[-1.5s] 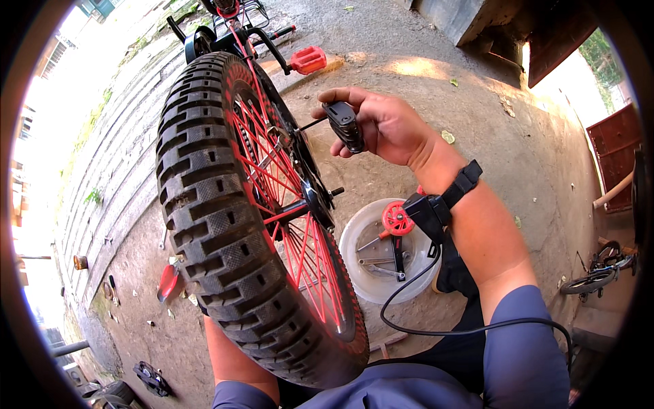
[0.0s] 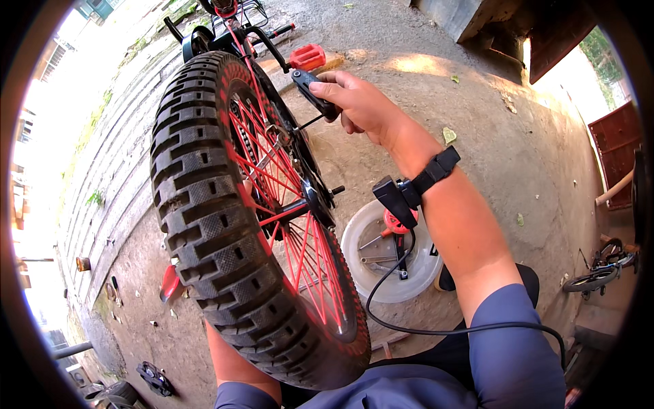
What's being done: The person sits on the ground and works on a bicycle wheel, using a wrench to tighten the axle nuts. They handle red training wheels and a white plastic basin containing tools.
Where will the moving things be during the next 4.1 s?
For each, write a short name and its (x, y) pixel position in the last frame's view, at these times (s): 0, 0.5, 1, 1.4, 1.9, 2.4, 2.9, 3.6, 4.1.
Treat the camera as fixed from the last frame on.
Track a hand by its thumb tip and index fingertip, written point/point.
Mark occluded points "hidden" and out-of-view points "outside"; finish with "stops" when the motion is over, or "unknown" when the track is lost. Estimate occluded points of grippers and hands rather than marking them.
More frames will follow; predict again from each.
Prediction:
black folding hex key multi-tool: (315, 94) (319, 100) (320, 108) (327, 120) (335, 127) (343, 132) (338, 129) (325, 134) (304, 95)
right hand: (312, 82)/(313, 92) (321, 87)/(310, 75) (317, 98)/(306, 91) (316, 105)/(322, 105) (328, 124)/(331, 130) (336, 105)/(339, 142) (346, 175)/(335, 97) (330, 160)/(322, 106) (288, 93)/(314, 93)

